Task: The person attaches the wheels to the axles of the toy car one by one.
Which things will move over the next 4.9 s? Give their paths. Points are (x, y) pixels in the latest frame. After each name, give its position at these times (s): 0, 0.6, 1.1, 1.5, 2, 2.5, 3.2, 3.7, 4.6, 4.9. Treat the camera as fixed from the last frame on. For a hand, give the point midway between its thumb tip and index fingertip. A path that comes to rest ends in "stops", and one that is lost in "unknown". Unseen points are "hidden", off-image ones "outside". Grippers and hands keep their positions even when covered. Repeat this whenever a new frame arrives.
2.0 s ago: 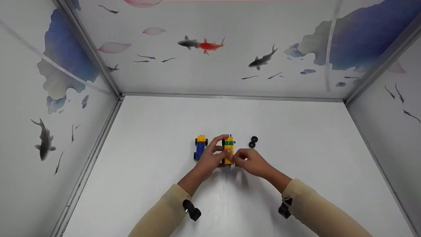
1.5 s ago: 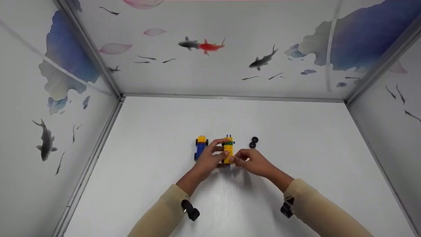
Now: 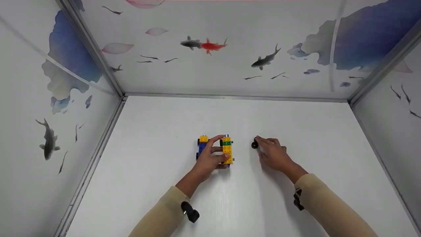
small black toy wheel: (257, 139) (264, 148) (263, 146) (254, 142) (243, 143) (238, 144) stops
right hand: (261, 145) (265, 151) (264, 148) (255, 145) (244, 145) (240, 146) (240, 147) (239, 148) (240, 147) (245, 144)

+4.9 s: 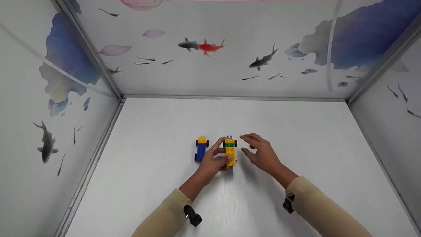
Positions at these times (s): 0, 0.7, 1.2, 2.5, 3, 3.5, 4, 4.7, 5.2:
small black toy wheel: (252, 147) (252, 146) (254, 149) (254, 150) (249, 152) (244, 153) (239, 155) stops
right hand: (243, 145) (253, 150) (257, 153) (255, 152) (249, 155) (244, 156) (240, 157) (238, 160) (237, 159)

